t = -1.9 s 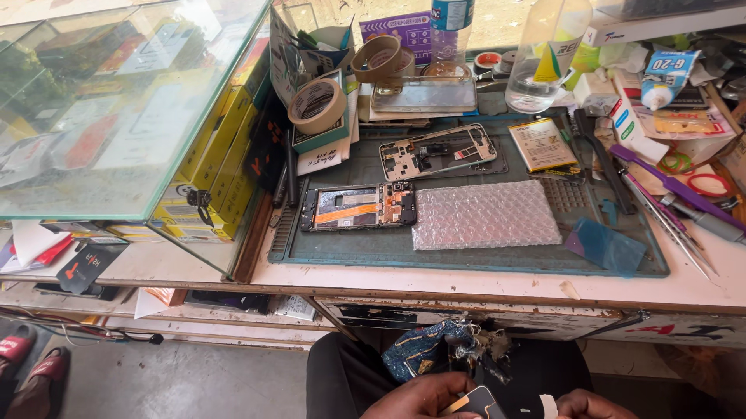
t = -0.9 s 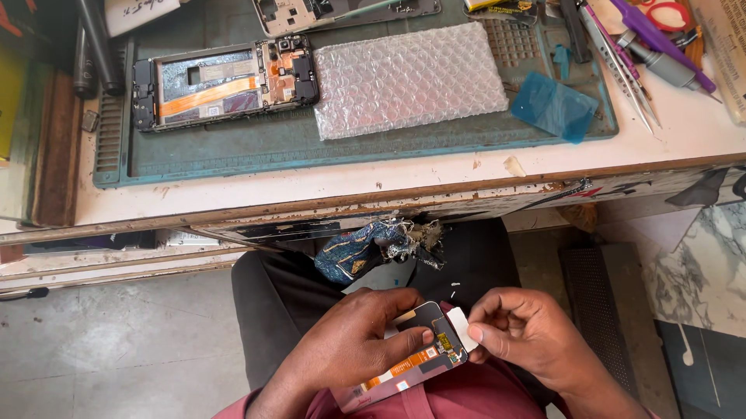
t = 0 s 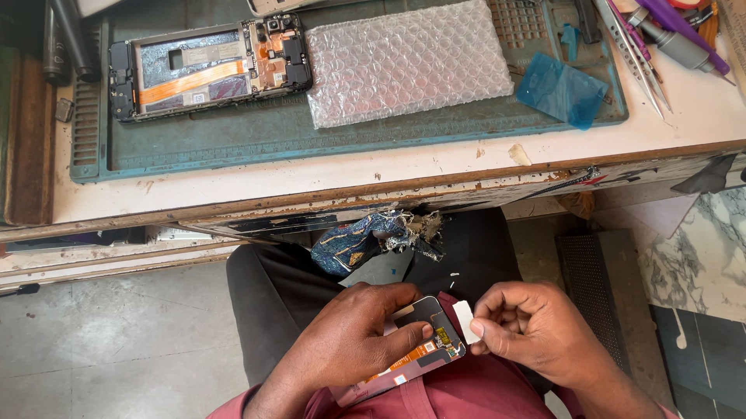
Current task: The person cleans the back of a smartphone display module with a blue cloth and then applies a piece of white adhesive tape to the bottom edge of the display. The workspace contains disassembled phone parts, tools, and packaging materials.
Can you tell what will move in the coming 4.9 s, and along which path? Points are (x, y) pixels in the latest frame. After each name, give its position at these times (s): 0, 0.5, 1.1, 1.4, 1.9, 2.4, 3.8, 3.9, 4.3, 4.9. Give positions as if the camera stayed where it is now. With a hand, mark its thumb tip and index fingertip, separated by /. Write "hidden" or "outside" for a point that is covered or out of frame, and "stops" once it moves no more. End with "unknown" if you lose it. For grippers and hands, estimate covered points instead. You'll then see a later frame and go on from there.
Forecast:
smartphone display module: (408, 356) (409, 358) (408, 358) (410, 359) (418, 359) (420, 362) (424, 353) stops
piece of white adhesive tape: (466, 321) (465, 323) (461, 323) (460, 326) (459, 330) (457, 336) (461, 336) stops
left hand: (430, 334)/(415, 324) (431, 334)/(415, 325) (430, 334)/(416, 324) (430, 335)/(416, 325) (433, 340)/(416, 330) (452, 337)/(406, 347) (448, 353)/(410, 350) stops
right hand: (478, 327)/(476, 328) (475, 327)/(473, 329) (472, 330)/(473, 329) (471, 333)/(471, 332) (468, 337)/(466, 331) (466, 342)/(464, 337) (470, 340)/(467, 338) (469, 341)/(466, 338) (466, 339)/(467, 340) (468, 342)/(469, 344)

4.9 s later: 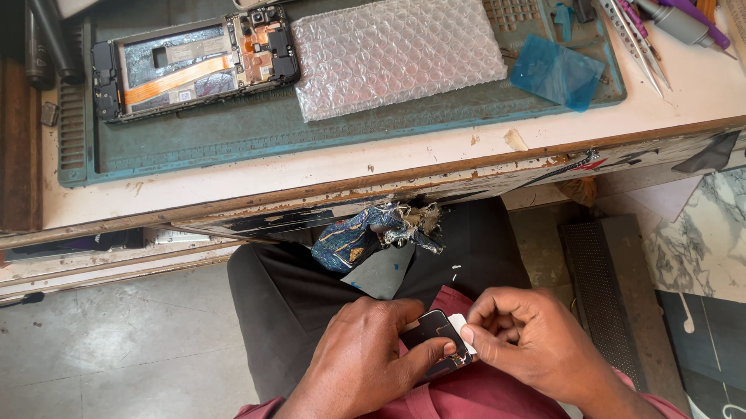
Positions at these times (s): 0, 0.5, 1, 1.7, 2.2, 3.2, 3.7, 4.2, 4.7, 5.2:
left hand: (447, 348)/(408, 347) (445, 348)/(406, 347) (445, 346)/(412, 342) (448, 347)/(409, 344) (448, 345)/(411, 338) (446, 339)/(414, 339) (444, 341)/(417, 326) (442, 341)/(411, 329) (442, 341)/(412, 334) (443, 344)/(415, 325)
right hand: (467, 335)/(468, 337) (466, 335)/(462, 334) (466, 332)/(463, 331) (462, 333)/(457, 327) (459, 335)/(459, 330) (471, 335)/(464, 334) (469, 341)/(465, 336) (473, 341)/(464, 337) (472, 347)/(466, 345) (469, 352)/(469, 351)

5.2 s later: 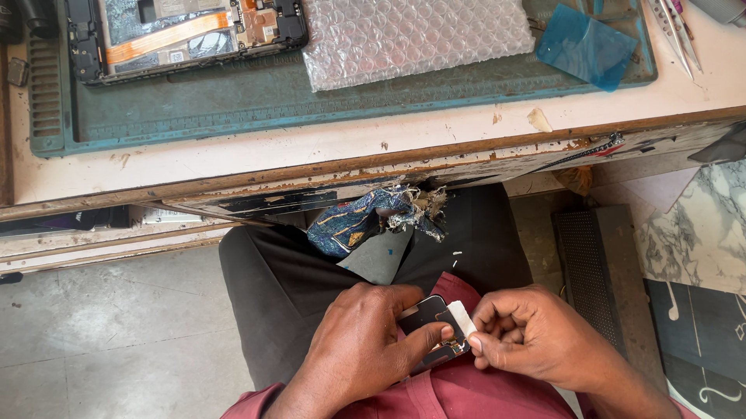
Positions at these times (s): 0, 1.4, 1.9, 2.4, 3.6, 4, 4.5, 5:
smartphone display module: (425, 336) (425, 334) (423, 336) (423, 336) (395, 325) (401, 325) (379, 313) (414, 314)
piece of white adhesive tape: (462, 319) (460, 322) (458, 320) (458, 320) (412, 282) (420, 291) (391, 266) (411, 259)
blue translucent plastic film: (586, 47) (586, 47) (586, 47) (586, 47) (592, 47) outside outside outside
left hand: (449, 335)/(418, 315) (447, 339)/(421, 324) (445, 335)/(414, 318) (446, 334)/(413, 319) (405, 306)/(405, 293) (411, 312)/(413, 301) (389, 293)/(389, 272) (420, 285)/(416, 273)
right hand: (472, 344)/(470, 343) (468, 335)/(465, 337) (473, 334)/(465, 335) (470, 342)/(461, 338) (585, 76)/(608, 20) outside (662, 121)/(649, 112) (437, 316)/(440, 294)

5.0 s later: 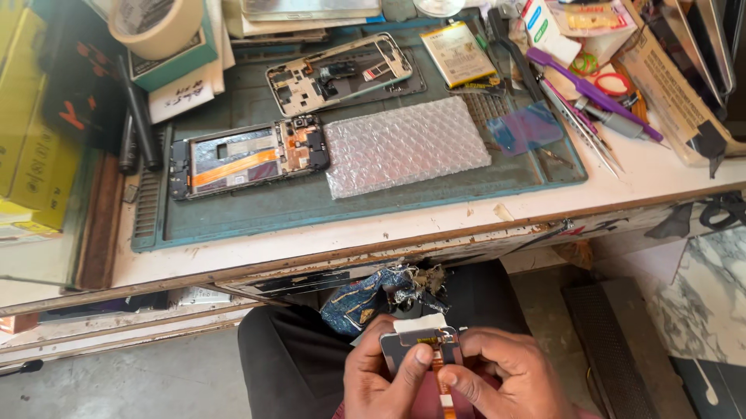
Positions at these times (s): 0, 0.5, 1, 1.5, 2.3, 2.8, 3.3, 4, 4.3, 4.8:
smartphone display module: (424, 375) (427, 355) (430, 356) (430, 356) (430, 361) (430, 364) (432, 366) (423, 374) stops
piece of white adhesive tape: (420, 322) (418, 336) (421, 345) (417, 345) (420, 352) (421, 355) (422, 359) (414, 353) stops
left hand: (428, 347)/(424, 335) (427, 360)/(407, 357) (438, 370)/(425, 357) (438, 375)/(426, 360) (436, 379)/(424, 371) (436, 384)/(426, 375) (438, 383)/(428, 373) (419, 366)/(414, 350) (414, 357)/(413, 357) (420, 358)/(414, 349)

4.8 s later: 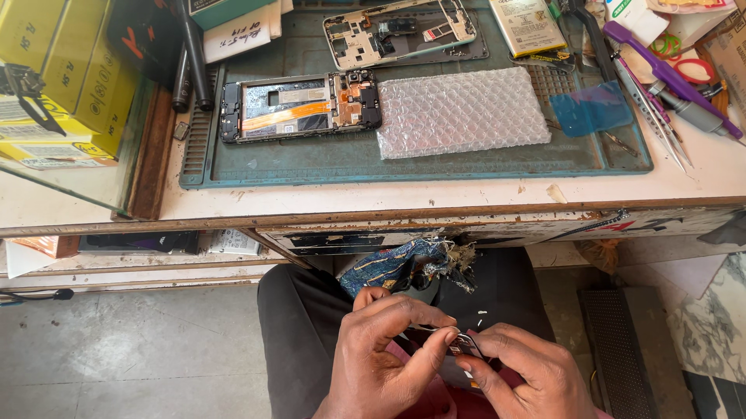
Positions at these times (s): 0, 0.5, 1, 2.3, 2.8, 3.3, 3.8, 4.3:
smartphone display module: (446, 353) (451, 352) (437, 353) (457, 366) (449, 363) (453, 366) (470, 370) (478, 368)
piece of white adhesive tape: (438, 328) (450, 310) (456, 303) (490, 314) (487, 307) (504, 300) (538, 345) (535, 343)
left hand: (451, 334)/(445, 325) (448, 338)/(450, 309) (450, 324)/(450, 320) (479, 350)/(479, 331) (468, 348)/(473, 319) (470, 351)/(473, 330) (492, 357)/(492, 351) (506, 359)/(496, 354)
right hand: (467, 367)/(462, 343) (472, 351)/(474, 340) (519, 320)/(507, 296) (512, 324)/(508, 315) (513, 329)/(501, 309) (514, 311)/(511, 302) (552, 355)/(535, 318) (543, 354)/(509, 299)

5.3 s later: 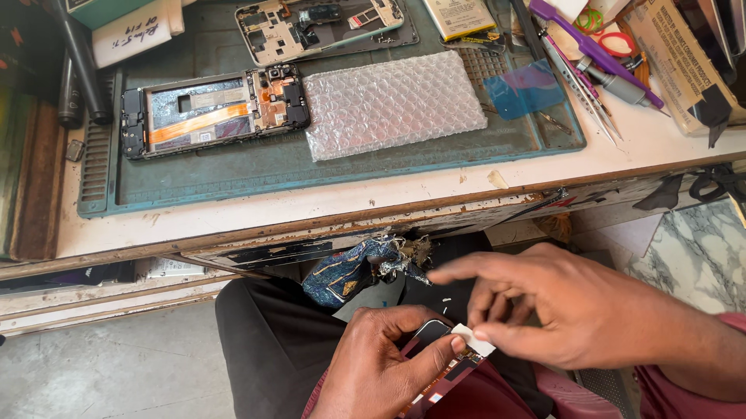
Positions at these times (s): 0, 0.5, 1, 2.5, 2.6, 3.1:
piece of white adhesive tape: (473, 340) (466, 322) (466, 320) (459, 326) stops
right hand: (479, 340)/(431, 283) (480, 328)/(476, 326) (479, 329)/(480, 328) (474, 336)/(474, 333) (475, 336)/(472, 331) (468, 336)/(467, 332)

